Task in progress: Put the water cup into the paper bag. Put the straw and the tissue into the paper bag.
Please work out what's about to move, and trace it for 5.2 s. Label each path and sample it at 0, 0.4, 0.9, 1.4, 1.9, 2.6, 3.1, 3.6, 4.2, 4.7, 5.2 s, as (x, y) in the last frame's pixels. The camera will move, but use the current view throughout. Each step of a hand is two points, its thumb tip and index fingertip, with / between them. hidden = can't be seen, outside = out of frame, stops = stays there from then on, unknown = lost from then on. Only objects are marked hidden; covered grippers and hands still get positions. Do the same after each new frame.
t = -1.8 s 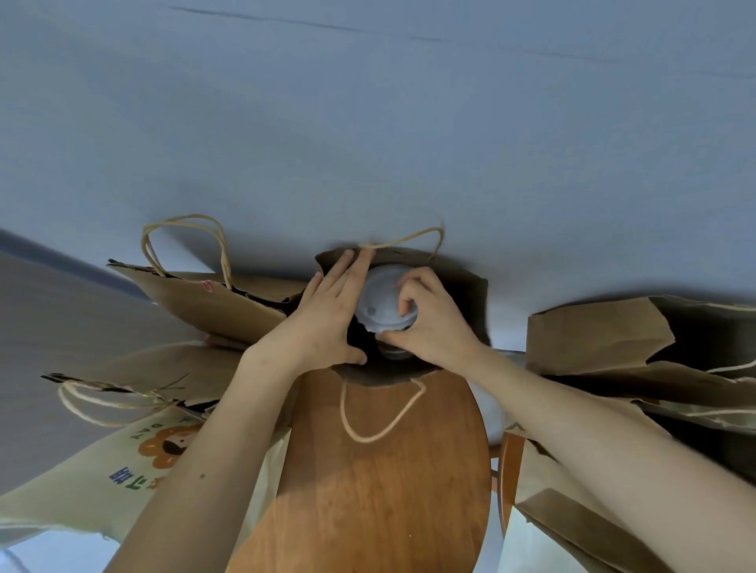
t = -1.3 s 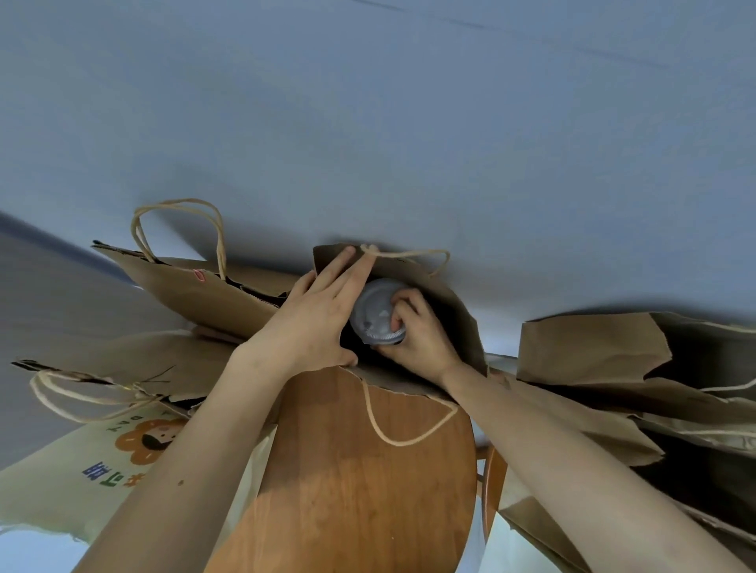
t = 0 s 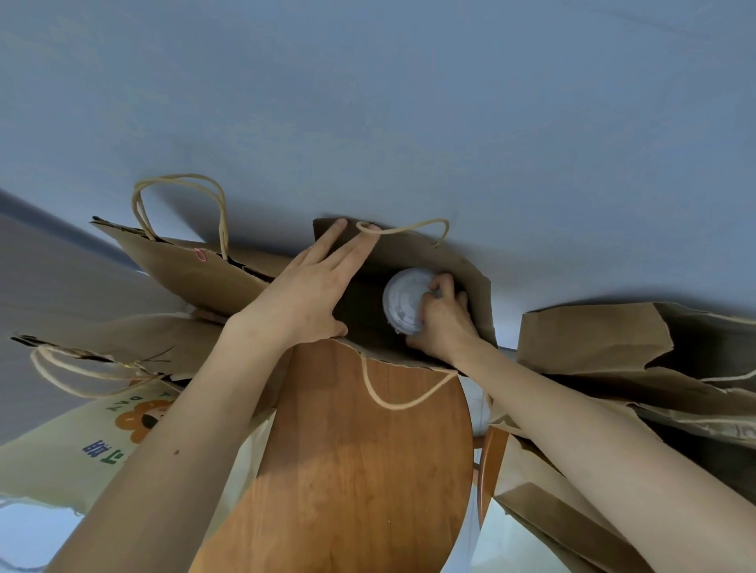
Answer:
clear lidded water cup: (411, 301) (419, 306) (425, 318) stops
left hand: (348, 328)/(375, 222) (350, 330)/(367, 218) (380, 304)/(388, 230) (303, 527)/(299, 427) outside unknown
right hand: (408, 336)/(424, 312) (412, 347)/(422, 323) (448, 308)/(433, 296) (404, 507)/(382, 466) outside unknown

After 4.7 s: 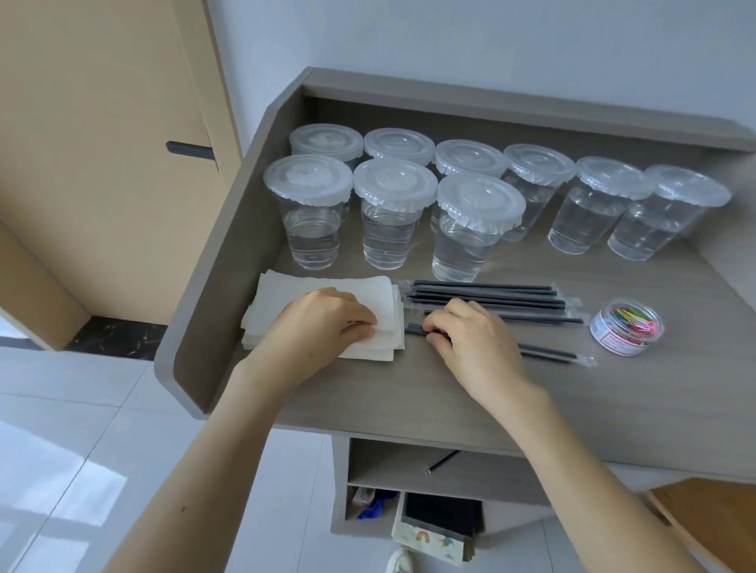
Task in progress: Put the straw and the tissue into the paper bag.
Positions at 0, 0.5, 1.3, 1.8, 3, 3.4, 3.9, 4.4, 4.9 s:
white tissue: (321, 307) (328, 304) (428, 344) outside outside outside outside outside outside
black wrapped straw: (499, 345) (498, 352) (604, 463) outside outside outside outside outside outside
left hand: (369, 326)/(372, 322) (351, 314)/(351, 317) (423, 346)/(423, 344) outside outside outside outside outside outside
right hand: (433, 343)/(430, 339) (429, 320)/(431, 318) (525, 406)/(516, 386) outside outside outside outside outside outside

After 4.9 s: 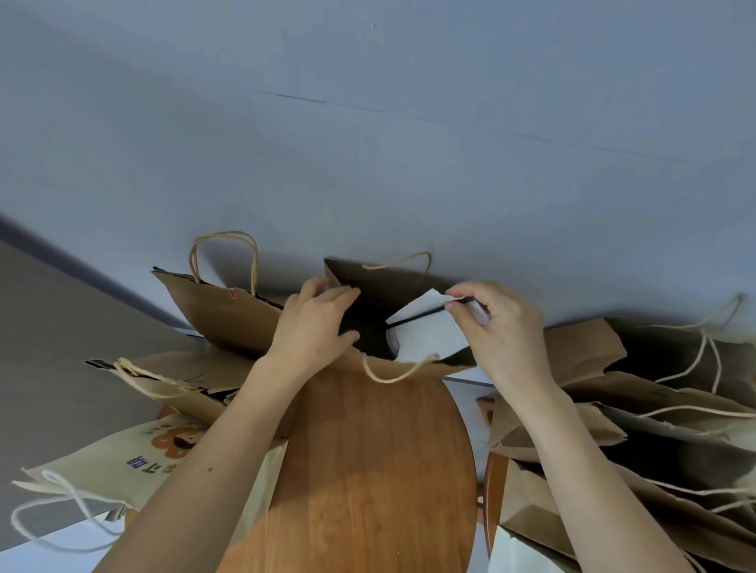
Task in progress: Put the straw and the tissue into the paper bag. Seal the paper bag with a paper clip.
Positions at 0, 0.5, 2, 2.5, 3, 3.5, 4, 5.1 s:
brown paper bag with twine handles: (396, 328) (396, 324) (316, 418) stops
white tissue: (430, 327) (375, 345) hidden hidden hidden hidden hidden hidden
black wrapped straw: (428, 313) (381, 343) hidden hidden hidden hidden hidden hidden
left hand: (357, 324)/(356, 278) (356, 349)/(342, 272) unknown
right hand: (452, 301)/(449, 292) (402, 313)/(400, 290) unknown

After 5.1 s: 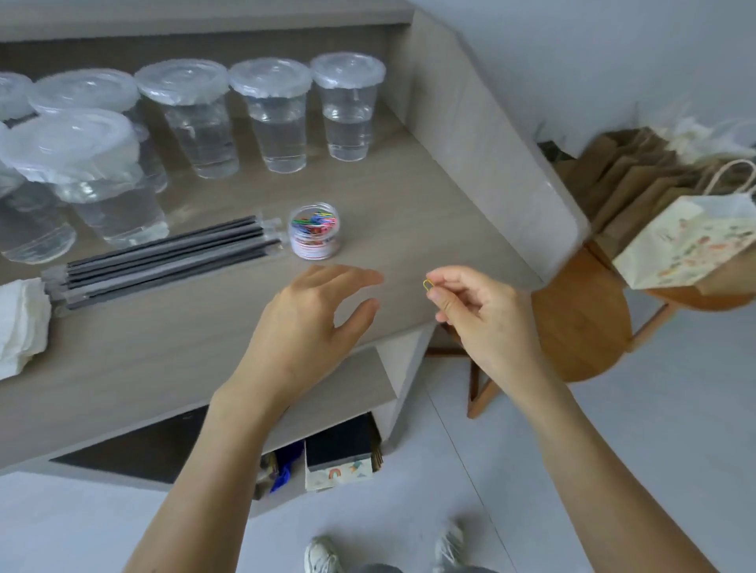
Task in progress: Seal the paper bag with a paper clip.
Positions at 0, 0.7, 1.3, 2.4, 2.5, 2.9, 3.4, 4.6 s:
brown paper bag with twine handles: (555, 160) (555, 160) (555, 160) (555, 160) (556, 148) (548, 150) (554, 146) (556, 144)
yellow paper clip: (428, 285) outside (730, 220) (579, 148) (571, 150) (554, 152) (547, 151) (540, 155)
left hand: (373, 297)/(382, 277) outside (684, 236)/(678, 219) (550, 182)/(533, 148) (540, 188)/(524, 152) (523, 181)/(515, 151) (533, 160)/(528, 167) (531, 163)/(526, 168)
right hand: (430, 287)/(421, 279) outside (724, 226)/(717, 220) (578, 153)/(569, 155) (570, 155)/(560, 159) (553, 156)/(547, 159) (548, 152)/(539, 157) (537, 158)/(540, 155)

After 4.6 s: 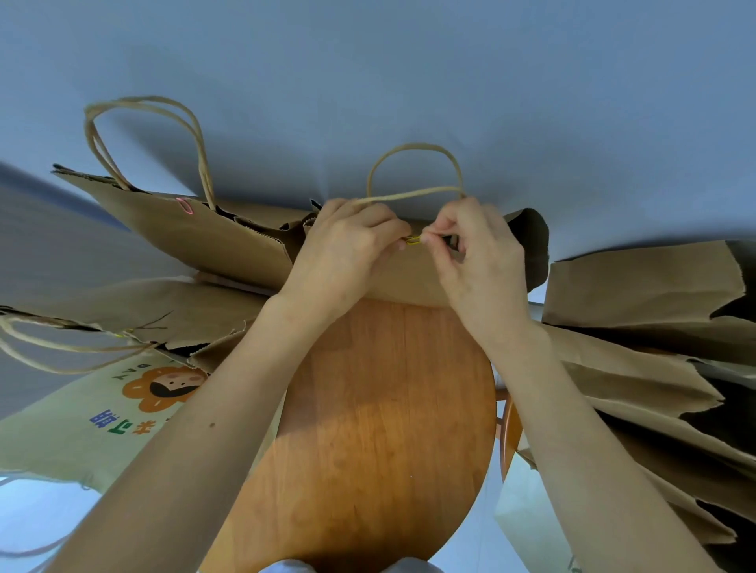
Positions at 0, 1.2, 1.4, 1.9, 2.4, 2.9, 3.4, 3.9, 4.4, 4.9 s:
brown paper bag with twine handles: (419, 265) (422, 261) (424, 261) (415, 266) (433, 305) (412, 451) outside outside outside (165, 527)
yellow paper clip: (415, 240) (426, 243) (426, 243) (426, 243) (457, 309) (440, 539) outside outside outside outside
left hand: (400, 235)/(399, 235) (359, 249)/(347, 193) (363, 269)/(353, 183) (335, 234)/(349, 235) (374, 287)/(375, 291) (333, 513)/(349, 509) outside outside outside outside
right hand: (431, 229)/(442, 227) (490, 260)/(554, 204) (478, 282)/(552, 201) (498, 263)/(484, 229) (518, 317)/(511, 313) (501, 501)/(500, 479) outside outside outside outside

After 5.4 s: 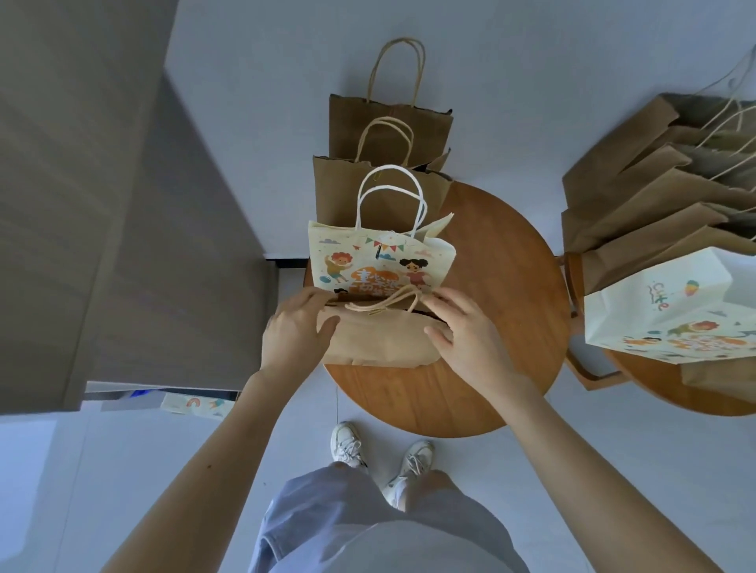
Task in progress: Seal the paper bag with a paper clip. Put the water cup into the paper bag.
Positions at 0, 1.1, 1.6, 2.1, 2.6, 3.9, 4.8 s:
brown paper bag with twine handles: (380, 336) (363, 339) stops
clear lidded water cup: hidden outside outside outside outside hidden (660, 509)
left hand: (331, 320)/(331, 299) outside unknown
right hand: (429, 328)/(422, 295) outside outside outside unknown

